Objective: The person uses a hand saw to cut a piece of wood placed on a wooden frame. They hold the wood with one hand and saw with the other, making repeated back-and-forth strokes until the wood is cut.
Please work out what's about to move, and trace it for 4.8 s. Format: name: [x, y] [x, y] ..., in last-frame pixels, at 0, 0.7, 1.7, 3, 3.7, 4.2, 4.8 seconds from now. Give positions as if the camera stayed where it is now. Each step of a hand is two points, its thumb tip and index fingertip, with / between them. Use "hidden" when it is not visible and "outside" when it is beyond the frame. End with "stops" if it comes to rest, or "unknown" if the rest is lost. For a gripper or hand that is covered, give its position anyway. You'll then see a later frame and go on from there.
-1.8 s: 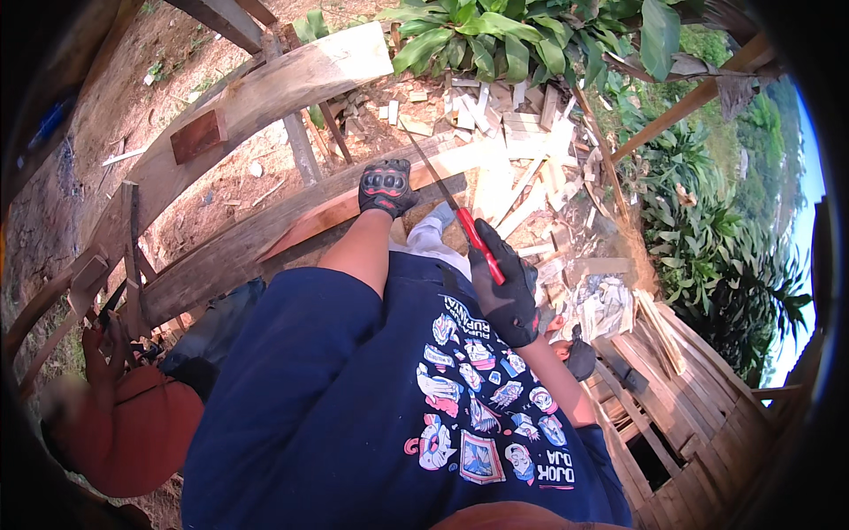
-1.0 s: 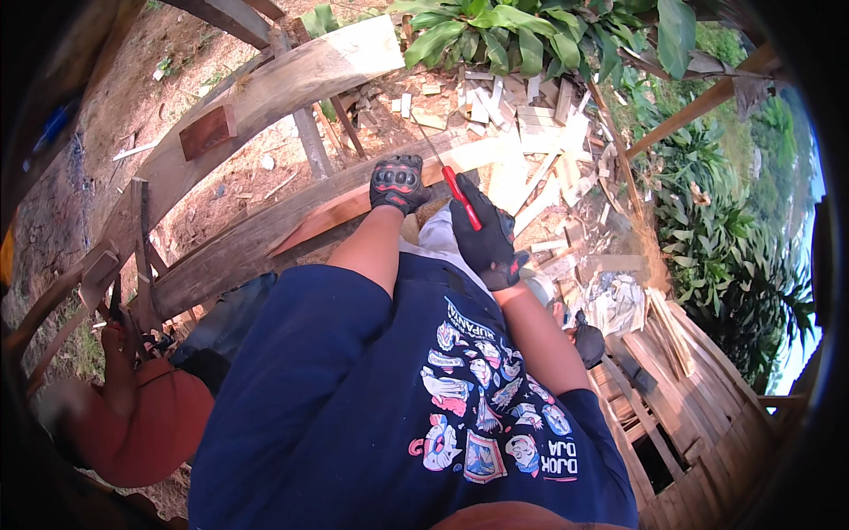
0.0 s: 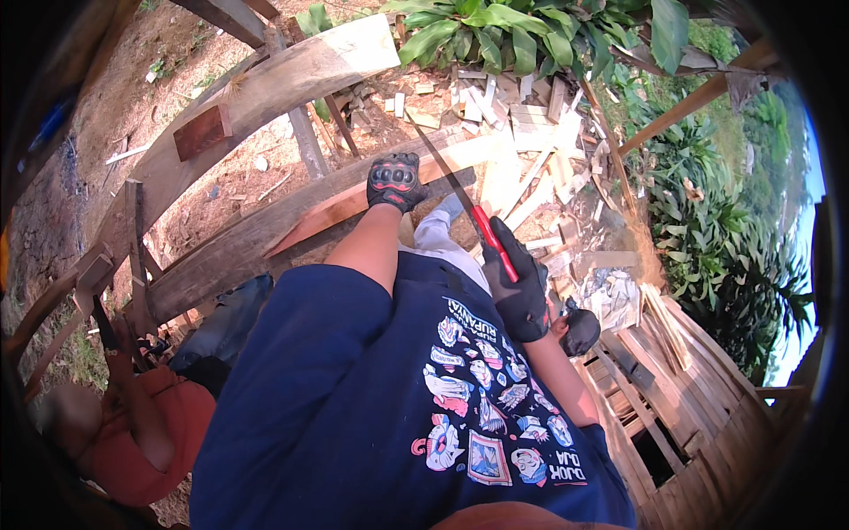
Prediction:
hand saw with red handle: [468, 205] [430, 141] [433, 151] [461, 128] [465, 171] [480, 161] [461, 123]
light reddish wood plank: [397, 183] [394, 184] [393, 194] [410, 161] [430, 131] [405, 126] [409, 132]
left hand: [426, 184]/[413, 165] [430, 185]/[411, 167] [429, 196]/[416, 180] [440, 164]/[425, 147] [425, 160]/[401, 144] [397, 158]/[375, 154] [396, 172]/[381, 166]
right hand: [487, 252]/[494, 220] [444, 183]/[452, 159] [453, 188]/[458, 169] [479, 175]/[485, 150] [487, 241]/[498, 217] [493, 226]/[498, 198] [474, 187]/[475, 155]

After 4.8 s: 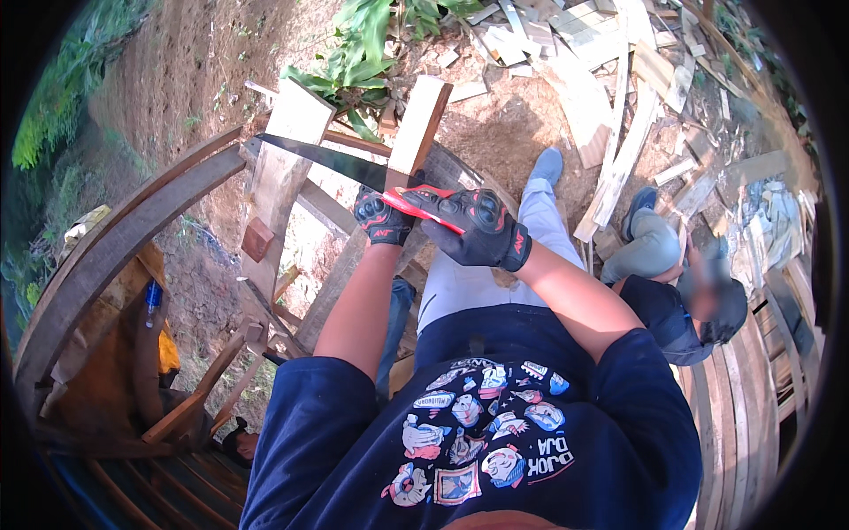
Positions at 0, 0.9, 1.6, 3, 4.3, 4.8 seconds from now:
hand saw with red handle: [363, 175] [384, 176] [403, 189] [438, 202] [442, 199] [444, 221]
left hand: [415, 198]/[400, 197] [416, 190]/[401, 184] [414, 191]/[399, 191] [420, 188]/[404, 186] [416, 175]/[395, 177] [418, 172]/[389, 169]
right hand: [430, 227]/[404, 196] [462, 234]/[444, 201] [484, 247]/[465, 222] [520, 264]/[505, 252] [526, 250]/[511, 222] [515, 294]/[506, 255]

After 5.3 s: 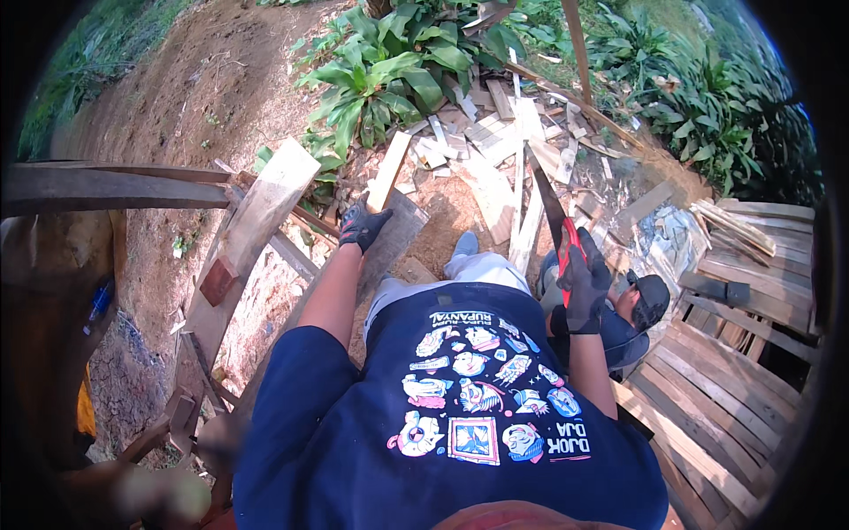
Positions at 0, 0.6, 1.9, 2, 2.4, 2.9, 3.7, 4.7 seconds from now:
hand saw with red handle: [554, 215] [563, 264] [397, 195] [398, 197] [416, 209] [416, 191] [360, 173] [462, 242]
light reddish wood plank: [382, 185] [392, 215] [374, 229] [375, 231] [378, 238] [379, 245] [375, 247] hidden
left hand: [384, 215]/[357, 200] [404, 244]/[368, 214] [404, 230]/[357, 206] [403, 230]/[357, 207] [410, 230]/[364, 207] stops
right hand: [567, 246]/[574, 227] [575, 273]/[579, 260] [430, 214]/[424, 190] [430, 216]/[424, 191] [458, 228]/[451, 206] [457, 218]/[455, 192] [391, 183]/[386, 169] [512, 277]/[505, 255]

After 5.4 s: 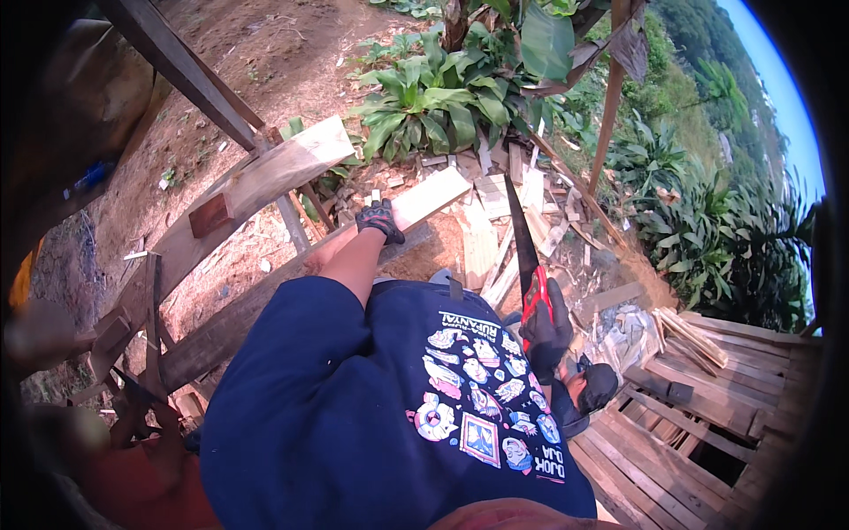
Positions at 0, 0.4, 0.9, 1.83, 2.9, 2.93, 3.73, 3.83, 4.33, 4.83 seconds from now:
hand saw with red handle: [527, 258] [467, 231] [460, 226] [440, 227] [412, 223] [410, 221] [388, 213] [391, 213] [386, 214] [379, 205]
light reddish wood plank: [394, 216] [380, 236] [380, 237] [373, 232] [367, 233] [365, 233] [372, 240] stops
left hand: [399, 242]/[383, 204] [373, 231]/[358, 213] [378, 251]/[369, 219] [371, 251]/[360, 226] [357, 247]/[362, 224] [357, 248]/[362, 225] [367, 255]/[366, 226] stops
right hand: [539, 306]/[546, 285] [493, 276]/[498, 252] [476, 267]/[482, 243] [458, 265]/[470, 240] [433, 258]/[444, 234] [433, 257]/[443, 233] [411, 242]/[417, 221] [416, 241]/[422, 221] [408, 242]/[415, 224] [397, 225]/[403, 210]

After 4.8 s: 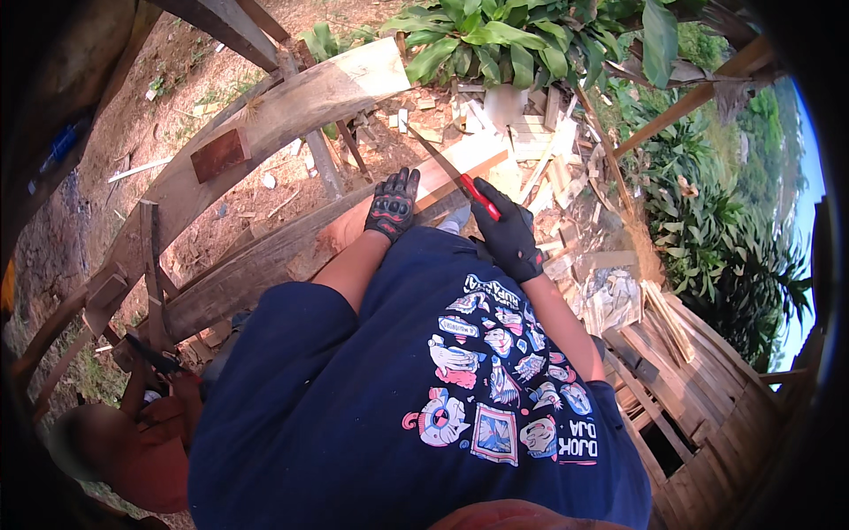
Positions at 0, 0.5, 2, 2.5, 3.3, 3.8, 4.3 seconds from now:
hand saw with red handle: [455, 174] [467, 189] [478, 205] [460, 180] [451, 167] [450, 169] [471, 196]
right hand: [476, 206]/[480, 183] [490, 228]/[495, 202] [502, 247]/[505, 218] [480, 220]/[483, 192] [466, 197]/[472, 176] [467, 201]/[472, 180] [491, 234]/[493, 209]

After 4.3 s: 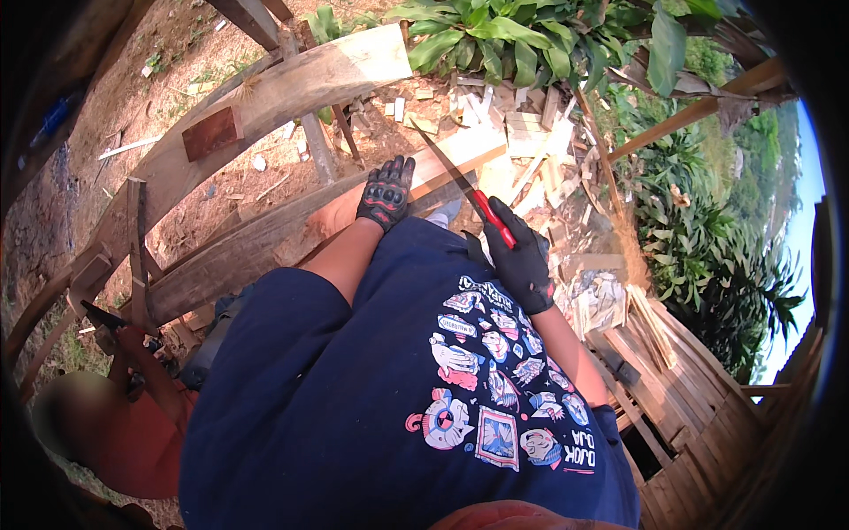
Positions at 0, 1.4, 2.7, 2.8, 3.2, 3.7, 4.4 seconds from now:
hand saw with red handle: [468, 188] [448, 160] [457, 175] [439, 151] [469, 189] [437, 143] [453, 173]
right hand: [486, 228]/[490, 203] [462, 195]/[466, 171] [473, 220]/[476, 192] [452, 187]/[457, 163] [488, 231]/[493, 205] [450, 174]/[457, 154] [471, 222]/[475, 198]

